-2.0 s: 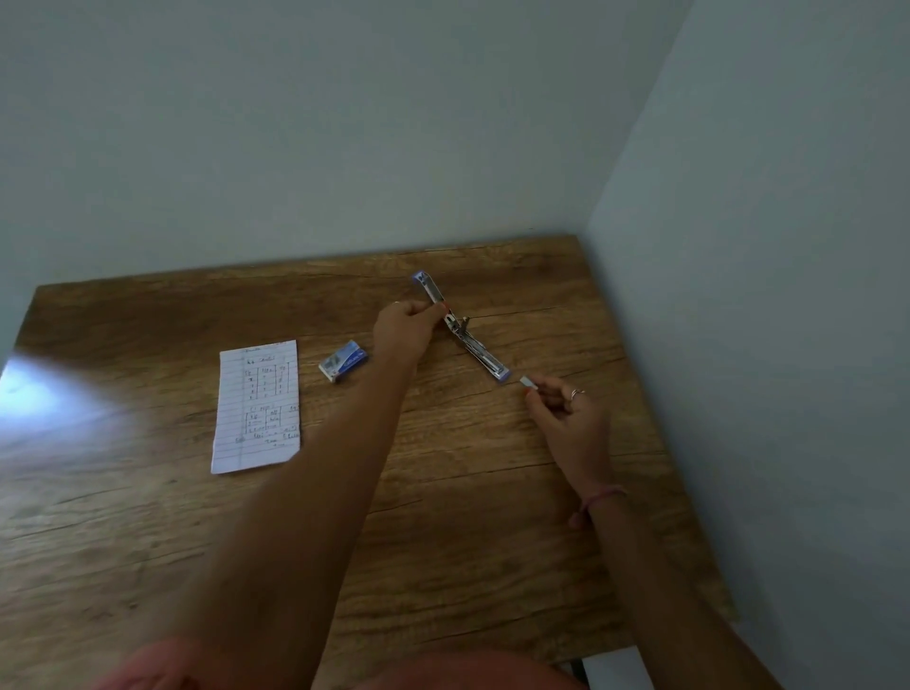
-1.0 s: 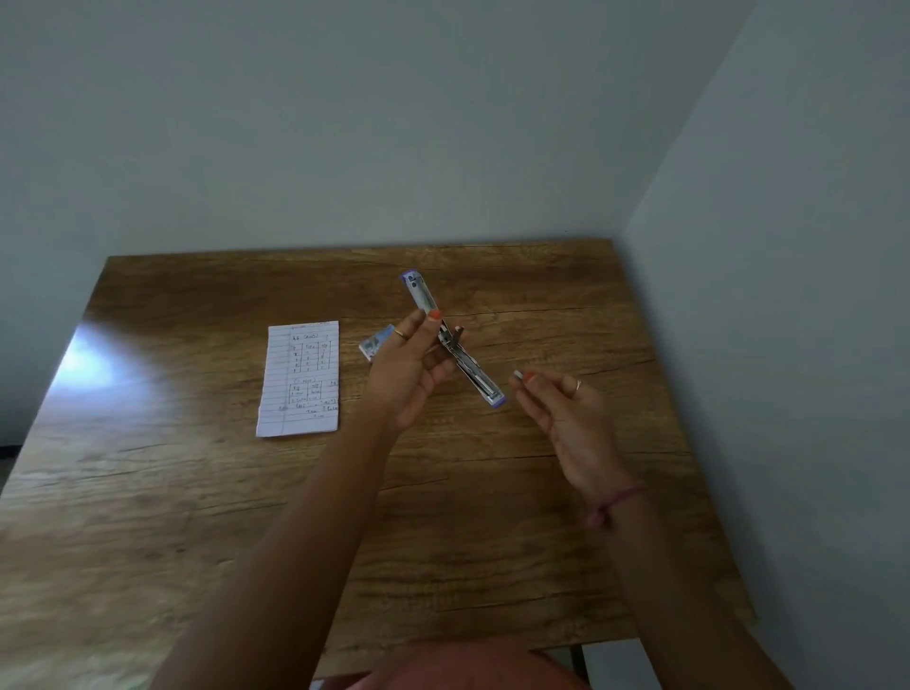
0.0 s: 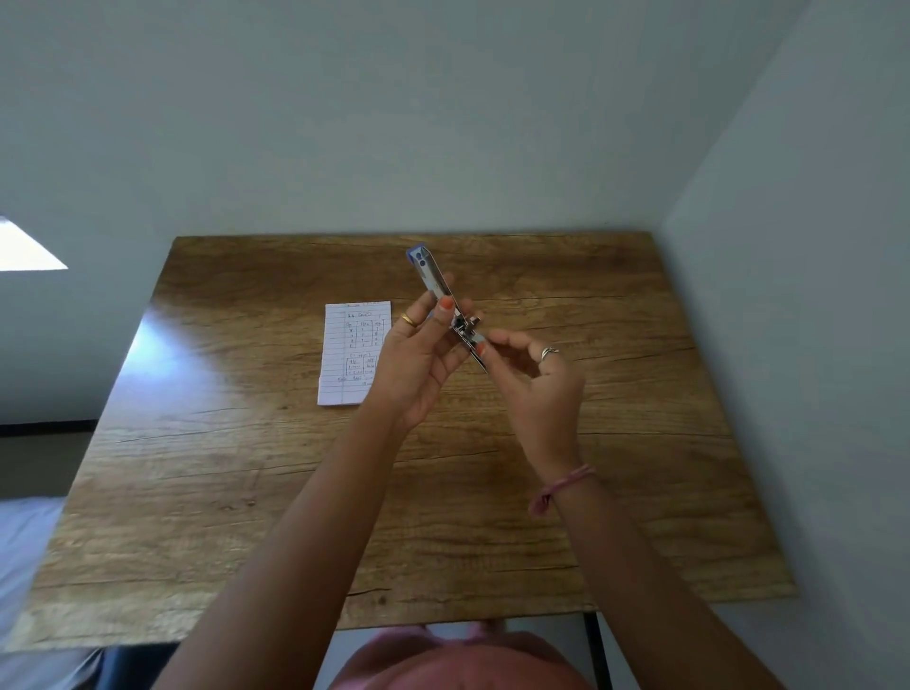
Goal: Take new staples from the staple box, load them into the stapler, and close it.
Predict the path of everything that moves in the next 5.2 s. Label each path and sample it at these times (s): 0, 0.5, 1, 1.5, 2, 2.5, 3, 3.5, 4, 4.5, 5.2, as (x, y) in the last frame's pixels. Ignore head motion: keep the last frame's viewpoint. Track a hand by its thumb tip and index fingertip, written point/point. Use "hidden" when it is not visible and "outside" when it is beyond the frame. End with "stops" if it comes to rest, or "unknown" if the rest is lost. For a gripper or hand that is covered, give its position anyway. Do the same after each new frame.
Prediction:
metal stapler with blue tips: (458, 319) (456, 322) (455, 324) (455, 322) (454, 317) (456, 316) (455, 353) (467, 368) (448, 364) stops
left hand: (453, 303)/(460, 280) (447, 306)/(457, 283) (446, 307)/(455, 284) (443, 300)/(453, 280) (443, 298)/(451, 278) (444, 294)/(451, 277) (448, 330)/(453, 317) (457, 369)/(467, 353) (433, 350)/(438, 325) (430, 336)/(438, 316) (434, 344)/(441, 320)
right hand: (485, 345)/(490, 330) (477, 346)/(485, 333) (472, 348)/(477, 337) (505, 344)/(476, 330) (535, 360)/(488, 356) (529, 358)/(496, 343) (494, 377)/(500, 353) (490, 373)/(495, 347) (480, 388)/(486, 347) (481, 383)/(472, 361) (479, 382)/(493, 341)

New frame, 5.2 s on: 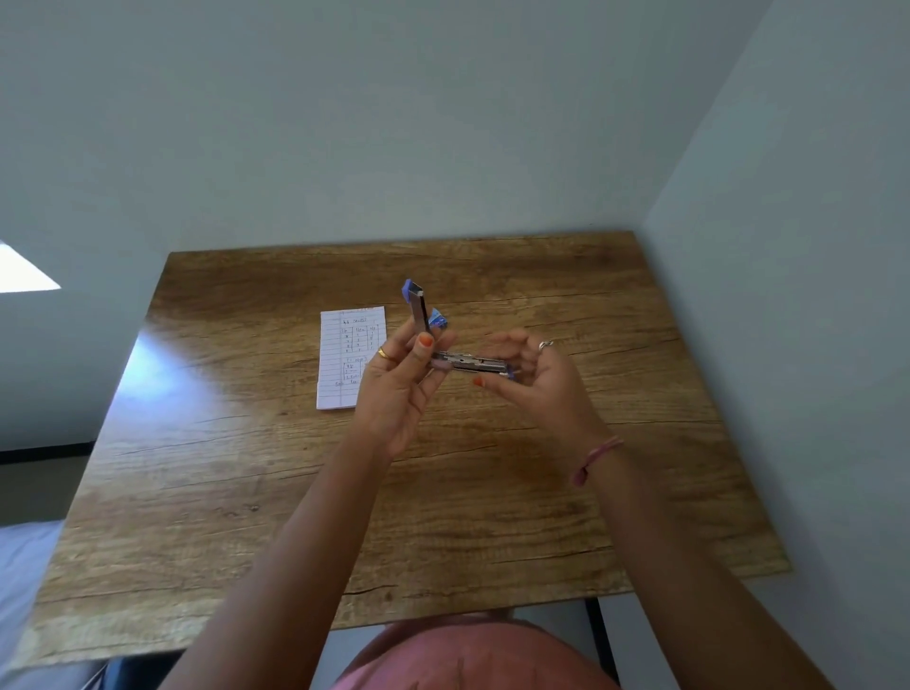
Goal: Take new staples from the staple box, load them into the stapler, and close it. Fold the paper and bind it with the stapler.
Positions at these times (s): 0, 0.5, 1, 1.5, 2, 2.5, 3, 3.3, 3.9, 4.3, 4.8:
metal stapler with blue tips: (441, 356) (469, 363) (481, 375) (484, 371) (477, 374) (495, 357) (488, 345) (482, 344) (477, 347) (483, 360) (483, 360)
lined paper with handwriting: (350, 357) (350, 357) (350, 357) (350, 357) (350, 357) (350, 357) (350, 357) (351, 354) (351, 360) (371, 363) (366, 342)
left hand: (429, 342)/(435, 319) (469, 387)/(467, 366) (474, 404)/(475, 388) (474, 400)/(477, 374) (470, 397)/(474, 371) (407, 375)/(410, 366) (354, 363)/(306, 372) (366, 357)/(309, 369) (363, 377)/(330, 370) (358, 369)/(346, 364) (341, 345)/(331, 342)
right hand: (474, 377)/(486, 337) (473, 361)/(475, 344) (467, 356)/(463, 365) (472, 352)/(465, 365) (475, 349)/(465, 360) (467, 348)/(500, 330) (467, 342)/(499, 325) (463, 341)/(494, 324) (459, 342)/(493, 336) (416, 352)/(433, 328) (394, 363)/(394, 358)

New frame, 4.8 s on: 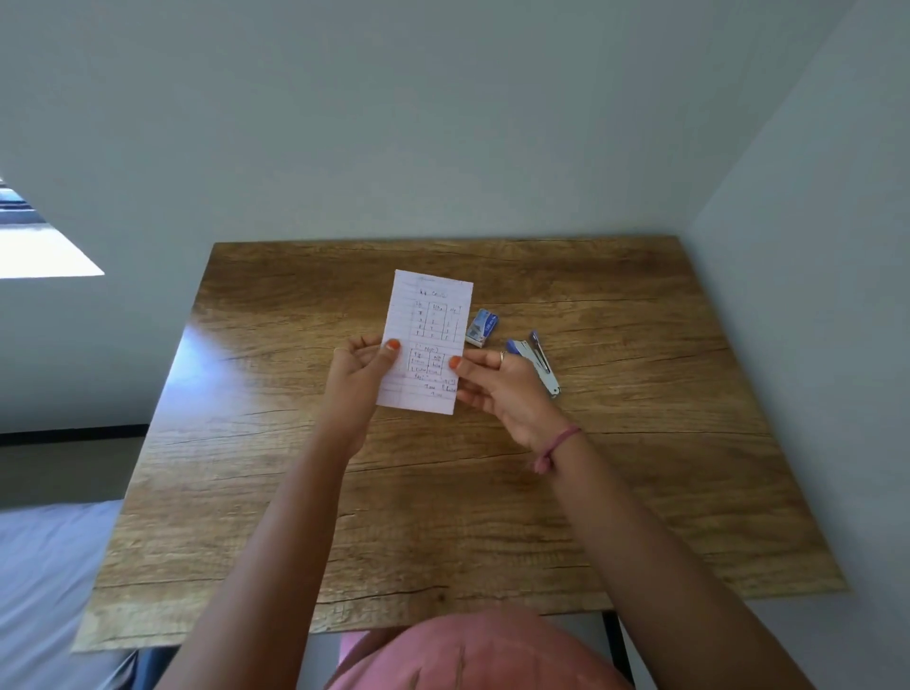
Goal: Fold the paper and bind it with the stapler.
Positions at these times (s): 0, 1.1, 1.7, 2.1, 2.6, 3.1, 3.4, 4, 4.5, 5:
metal stapler with blue tips: (537, 364) (542, 361) (572, 390) (579, 394) (567, 402) (564, 395) (562, 397) (575, 396) (571, 394) (564, 394)
lined paper with handwriting: (425, 341) (455, 312) (508, 313) (522, 310) (535, 311) (524, 299) (526, 298) (534, 307) (528, 304) (519, 303)
left hand: (397, 344)/(386, 340) (458, 356)/(442, 309) (501, 355)/(500, 319) (504, 355)/(510, 316) (512, 350)/(525, 313) (537, 357)/(529, 343) (543, 362)/(534, 347) (488, 336)/(505, 325) (496, 332)/(509, 317) (536, 354)/(517, 332)
right hand: (449, 363)/(448, 358) (533, 371)/(534, 353) (559, 368)/(525, 373) (555, 363)/(528, 371) (536, 375)/(514, 375) (522, 367)/(503, 370) (518, 369)/(504, 368) (533, 360)/(512, 355) (532, 351)/(510, 349) (516, 356)/(515, 363)

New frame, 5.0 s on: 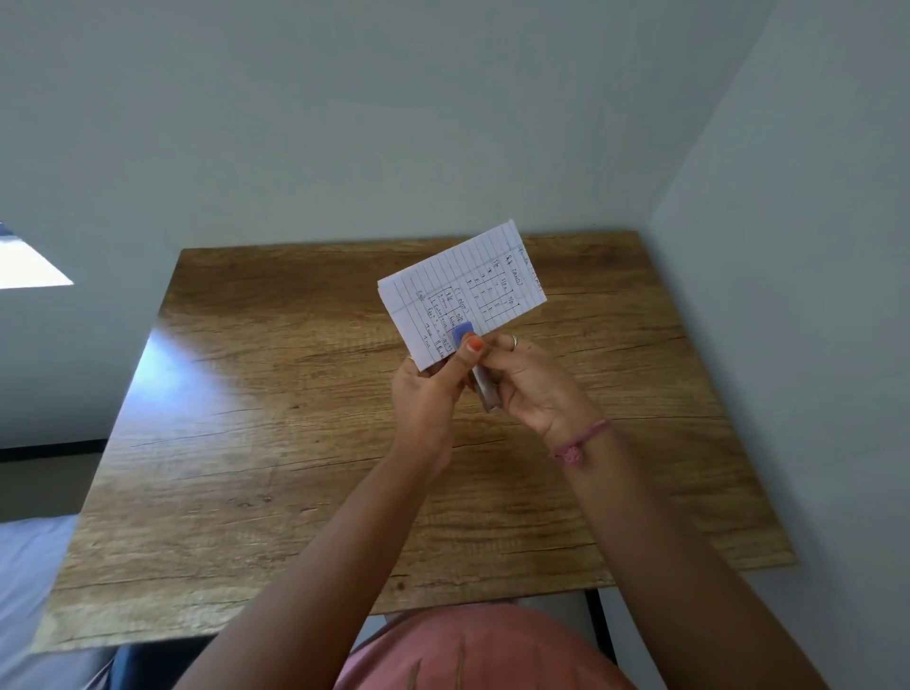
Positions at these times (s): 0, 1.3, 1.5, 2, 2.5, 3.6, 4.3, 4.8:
metal stapler with blue tips: (478, 368) (511, 360) (528, 372) stops
lined paper with handwriting: (462, 293) (400, 293) (419, 292) (450, 317) (466, 346) (459, 307) (461, 311) (467, 279)
left hand: (480, 341)/(466, 323) (410, 327)/(392, 309) (427, 323)/(414, 303) (422, 319)/(426, 312) (425, 328)/(439, 319) (389, 285)/(424, 303) (466, 359)/(465, 360) (441, 307)/(445, 317)
right hand: (463, 345)/(463, 353) (490, 347)/(520, 322) (456, 306)/(456, 305) (482, 332)/(480, 330) (496, 324)/(490, 319) (494, 311)/(493, 302) (497, 340)/(489, 324) (481, 331)/(475, 321)

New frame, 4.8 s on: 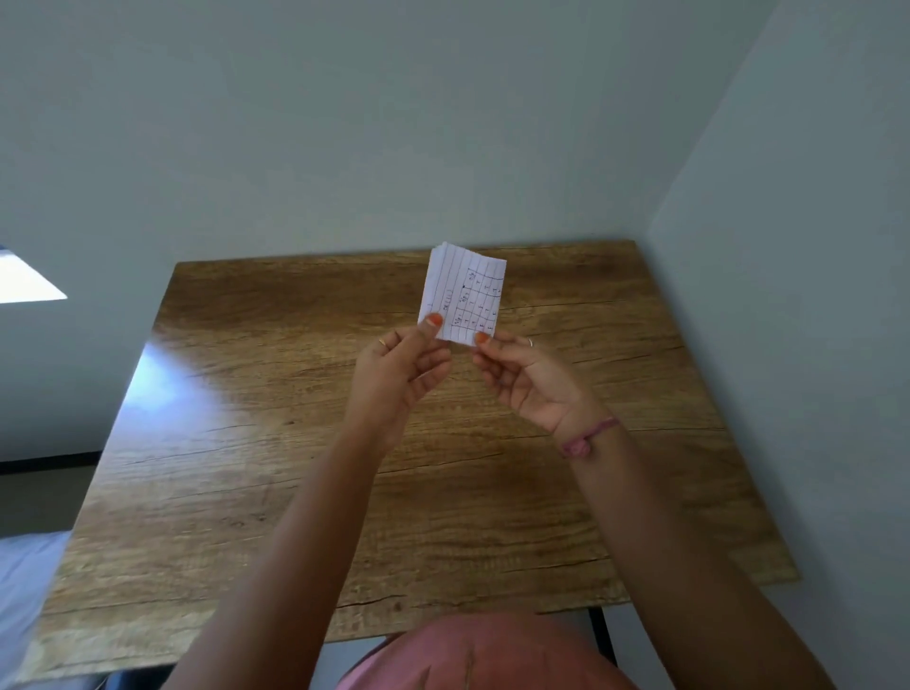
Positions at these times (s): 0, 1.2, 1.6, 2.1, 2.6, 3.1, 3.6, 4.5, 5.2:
metal stapler with blue tips: (524, 388) (524, 388) (515, 378) (505, 368) (503, 360) (503, 364) (496, 373) (486, 376) (500, 366)
lined paper with handwriting: (462, 293) (459, 292) (438, 301) (462, 295) (470, 297) (481, 302) (480, 301) (475, 305) (464, 302)
left hand: (436, 322)/(441, 332) (454, 338)/(454, 335) (428, 334)/(413, 323) (451, 339)/(445, 308) (457, 338)/(451, 308) (465, 345)/(460, 314) (479, 340)/(428, 316) (449, 328)/(468, 317) (449, 321)/(461, 308)
right hand: (477, 346)/(470, 336) (566, 267)/(568, 269) (499, 389)/(517, 351) (506, 344)/(476, 348) (497, 331)/(471, 333) (493, 335)/(471, 338) (483, 342)/(466, 340) (476, 345)/(460, 338) (492, 335)/(472, 330)

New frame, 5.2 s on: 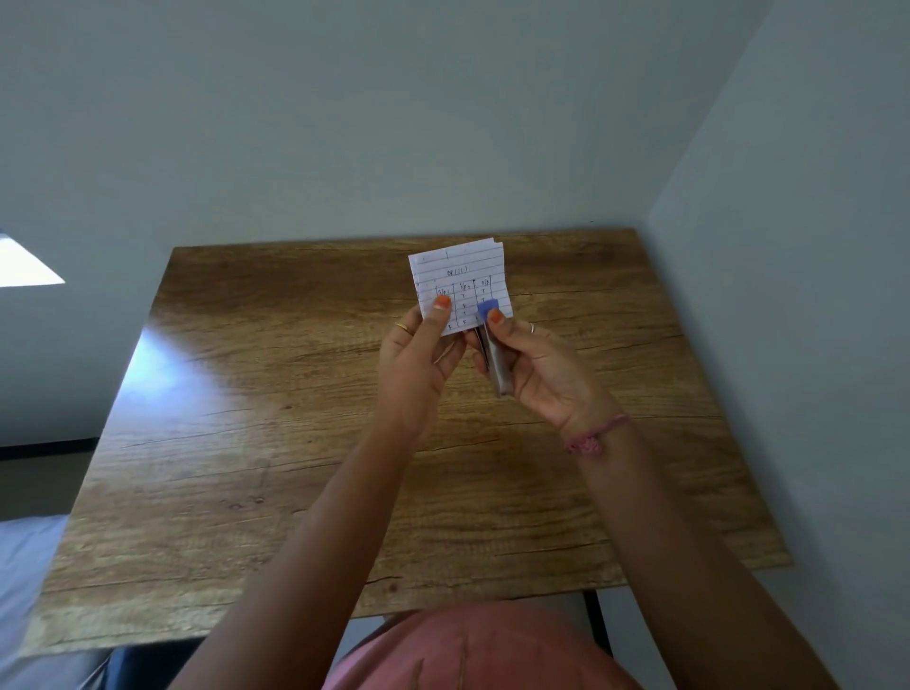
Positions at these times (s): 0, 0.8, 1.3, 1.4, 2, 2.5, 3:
metal stapler with blue tips: (496, 350) (488, 357) (497, 368) (504, 366) (494, 308) (489, 316) (492, 324)
lined paper with handwriting: (461, 286) (456, 298) (446, 315) (427, 312) (370, 324) stops
left hand: (445, 305)/(458, 293) (495, 329)/(488, 312) (416, 319)/(418, 317) (401, 326)/(398, 324) (359, 346)/(340, 340) (351, 351)/(348, 347) (352, 339)/(344, 336)
right hand: (488, 319)/(469, 315) (472, 331)/(461, 328) (476, 347)/(472, 336) (480, 351)/(487, 336) (480, 305)/(501, 317) (463, 314)/(501, 316) (468, 368)/(532, 339)

